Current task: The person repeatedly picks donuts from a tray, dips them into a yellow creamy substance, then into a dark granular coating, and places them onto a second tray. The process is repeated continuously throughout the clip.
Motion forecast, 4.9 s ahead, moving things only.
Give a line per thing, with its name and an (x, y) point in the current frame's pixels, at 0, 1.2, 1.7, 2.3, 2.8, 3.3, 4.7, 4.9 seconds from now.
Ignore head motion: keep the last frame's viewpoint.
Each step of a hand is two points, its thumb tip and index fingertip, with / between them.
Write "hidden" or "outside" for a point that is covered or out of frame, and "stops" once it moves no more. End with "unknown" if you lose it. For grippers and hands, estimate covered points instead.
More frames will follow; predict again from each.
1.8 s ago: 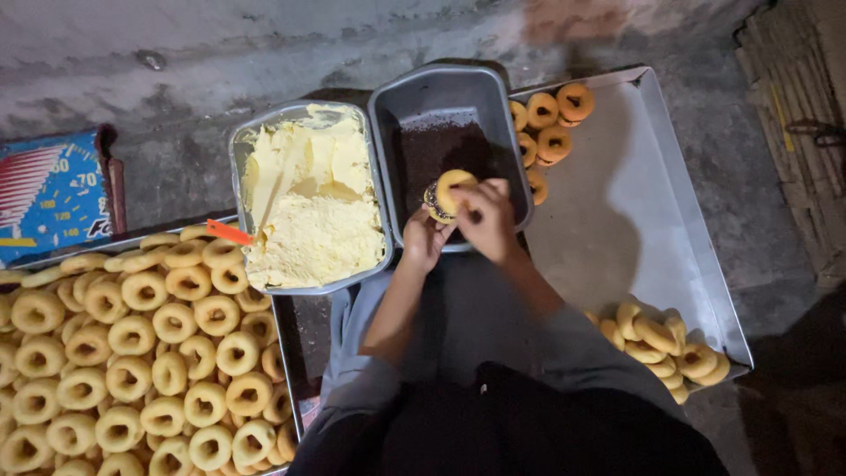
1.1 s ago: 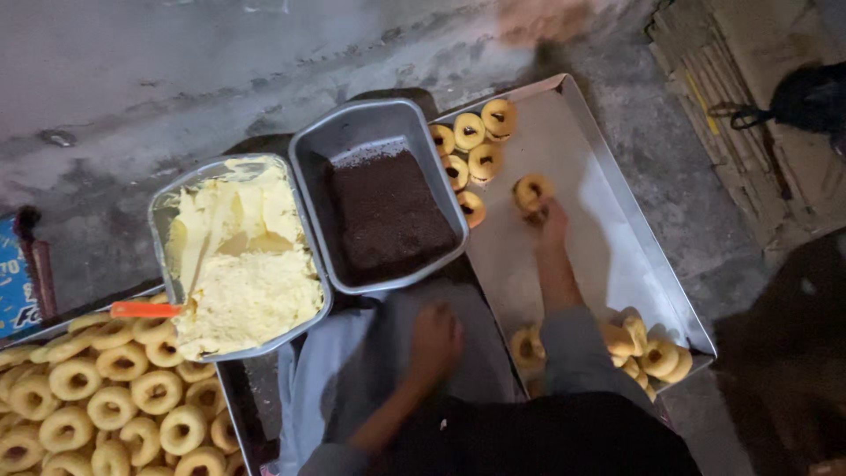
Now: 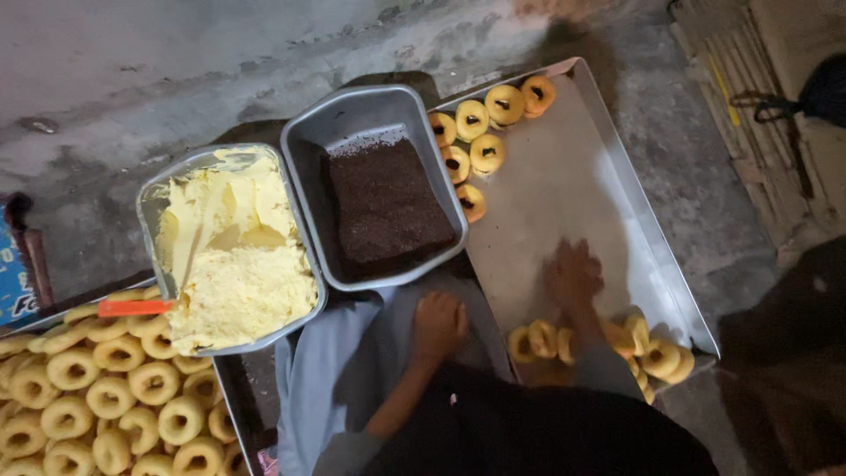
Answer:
golden ring donut: hidden (607, 344) (349, 378) (258, 297) (234, 355) (244, 363) (423, 226) (421, 227)
golden ring donut: hidden (589, 359) (324, 371) (228, 417) (252, 382) (256, 379) (384, 259) (373, 231)
left hand: (463, 309)/(456, 311) (444, 339)/(443, 328) (294, 370)/(327, 350) (199, 432)/(222, 391) (224, 392)/(238, 369) (231, 384)/(242, 362) (385, 270)/(378, 256) (362, 237)/(365, 237)
right hand: (551, 258)/(563, 244) (597, 353)/(616, 342) (353, 396)/(350, 386) (260, 329)/(239, 324) (234, 391)/(217, 386) (248, 393)/(234, 390) (437, 226)/(433, 218) (427, 233)/(421, 227)

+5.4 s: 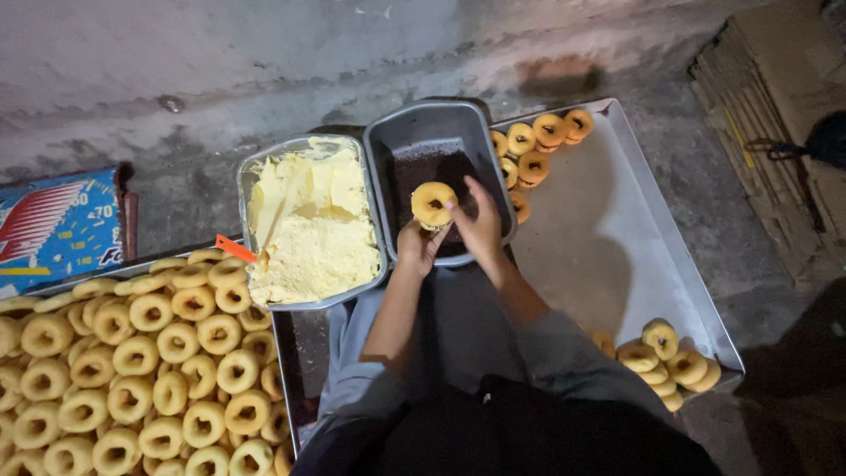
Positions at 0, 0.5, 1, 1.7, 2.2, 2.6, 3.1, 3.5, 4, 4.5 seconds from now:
golden ring donut: (434, 204) (582, 209) (608, 154) (605, 109) stops
golden ring donut: hidden hidden hidden hidden hidden hidden (596, 281) (433, 313) (321, 352) (311, 287)
golden ring donut: hidden hidden hidden hidden hidden hidden hidden (418, 326) (356, 335) (305, 342)
left hand: (420, 216)/(431, 206) (504, 295)/(503, 282) (525, 284)/(514, 274) (535, 281)/(526, 270) (525, 290)/(514, 283) (516, 299)/(513, 286) (507, 302)/(502, 288) (399, 308)/(411, 295) (297, 340)/(321, 332) (274, 350)/(292, 331)
right hand: (451, 206)/(466, 181) (601, 206)/(592, 202) (624, 139)/(618, 144) (611, 105)/(620, 104) (629, 214)/(661, 202) (666, 335)/(693, 331) (579, 278)/(597, 264) (434, 310)/(426, 287) (342, 381)/(321, 372) (311, 308)/(302, 297)

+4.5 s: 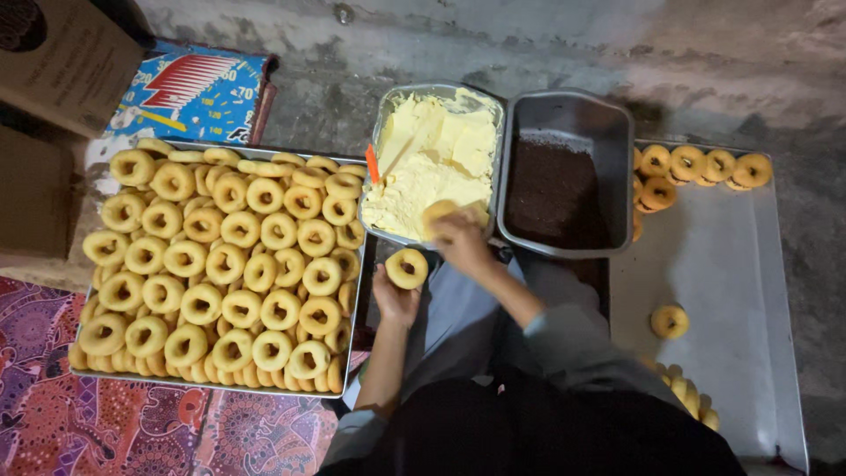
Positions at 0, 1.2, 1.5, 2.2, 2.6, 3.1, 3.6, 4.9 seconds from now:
golden ring donut: (443, 219) (446, 250) (462, 236) (583, 207) (597, 197) (585, 186) (682, 225) (650, 222)
golden ring donut: (406, 268) (421, 262) (448, 261) (553, 208) (545, 200) (574, 201) hidden hidden
golden ring donut: (669, 321) (669, 321) (669, 321) (669, 321) (669, 321) (669, 321) (669, 321) (627, 352)
left hand: (377, 265)/(398, 255) (397, 258)/(421, 246) (430, 258)/(447, 246) (551, 216)/(547, 209) (532, 193)/(537, 195) (553, 195)/(566, 192) (540, 212)/(542, 210) (461, 281)/(465, 277)
right hand: (435, 238)/(432, 226) (452, 275)/(444, 260) (460, 263)/(456, 250) (597, 203)/(592, 203) (614, 199)/(602, 191) (609, 189)/(622, 171) (686, 231)/(683, 230) (635, 347)/(650, 332)

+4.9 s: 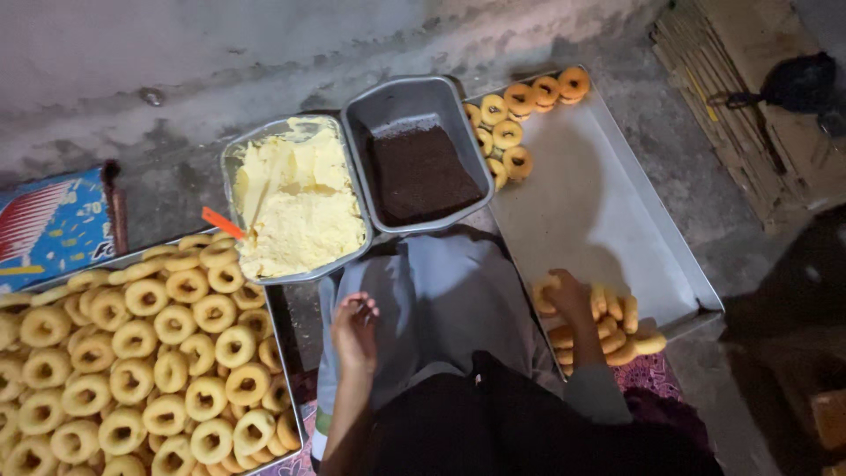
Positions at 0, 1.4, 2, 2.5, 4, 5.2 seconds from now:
golden ring donut: (551, 291) (326, 245) (324, 247) (305, 290) (389, 201) (427, 167)
golden ring donut: (543, 300) (303, 323) (303, 311) (309, 315) (368, 252) (425, 180)
left hand: (352, 303)/(357, 297) (270, 327)/(294, 308) (275, 319)/(293, 301) (285, 319)/(301, 299) (352, 260)/(362, 248) (412, 181)/(422, 171)
right hand: (543, 286)/(552, 267) (317, 272)/(304, 263) (312, 264)/(301, 259) (300, 313)/(287, 295) (393, 207)/(386, 196) (436, 161)/(436, 152)

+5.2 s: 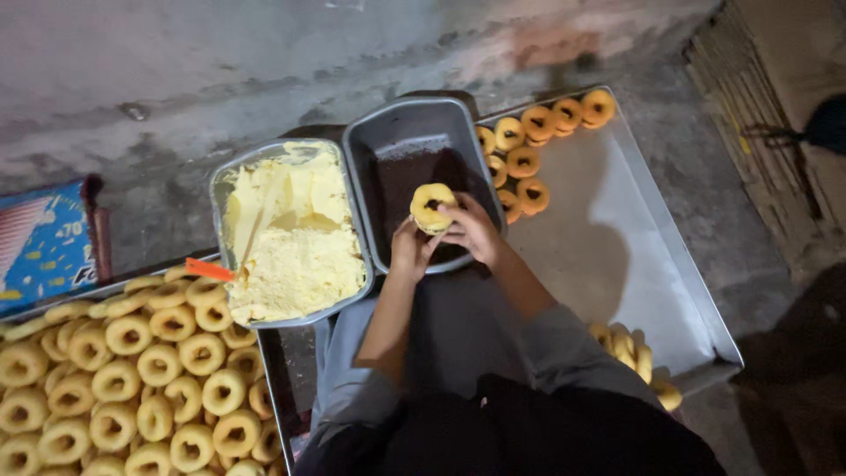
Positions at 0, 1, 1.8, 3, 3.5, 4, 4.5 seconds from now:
golden ring donut: (434, 205) (546, 153) stops
golden ring donut: hidden hidden (576, 326) (569, 340) (416, 355) (316, 401) (295, 307)
golden ring donut: hidden hidden hidden hidden (402, 365) (298, 410) (277, 390)
left hand: (417, 219)/(428, 208) (498, 314)/(495, 308) (467, 326)/(468, 322) (400, 362)/(406, 360) (389, 366)/(393, 335) (273, 401)/(311, 367) (273, 388)/(280, 377)
right hand: (445, 207)/(444, 194) (553, 151)/(556, 151) (575, 326)/(587, 310) (564, 340)/(584, 327) (413, 370)/(416, 336) (333, 439)/(313, 427) (301, 324)/(290, 322)

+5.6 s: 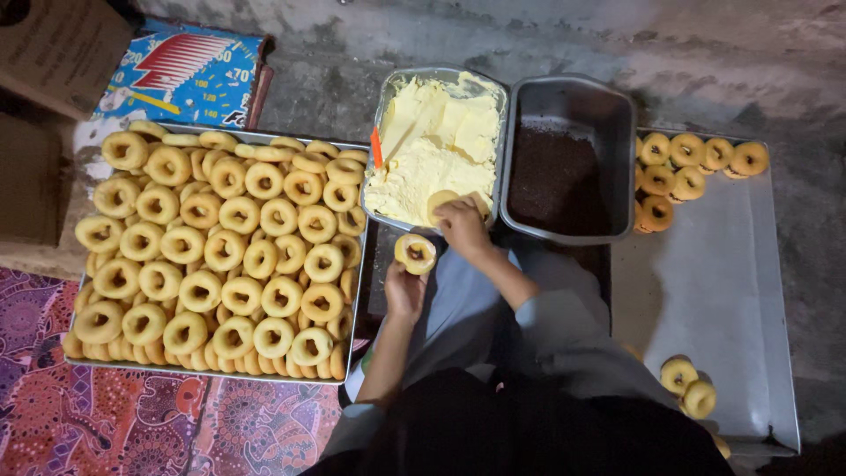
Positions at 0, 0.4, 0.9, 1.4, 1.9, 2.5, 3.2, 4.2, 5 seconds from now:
golden ring donut: (447, 208) (440, 227) (440, 253) (484, 262) (479, 236) (445, 215) (535, 182) (567, 175) (631, 244)
golden ring donut: (415, 253) (418, 257) (432, 262) (466, 256) (438, 253) (405, 254) (495, 225) (559, 188) hidden
left hand: (403, 259)/(411, 243) (397, 258)/(417, 247) (422, 253)/(440, 243) (468, 274)/(468, 260) (423, 267)/(434, 258) (389, 266)/(398, 249) (479, 229)/(488, 219) (544, 185)/(557, 182) (526, 190)/(533, 194)
right hand: (440, 221)/(435, 212) (434, 252)/(429, 241) (459, 275)/(449, 266) (491, 281)/(490, 253) (474, 265)/(471, 242) (441, 230)/(434, 215) (534, 199)/(534, 183) (578, 193)/(579, 176) (643, 245)/(643, 245)

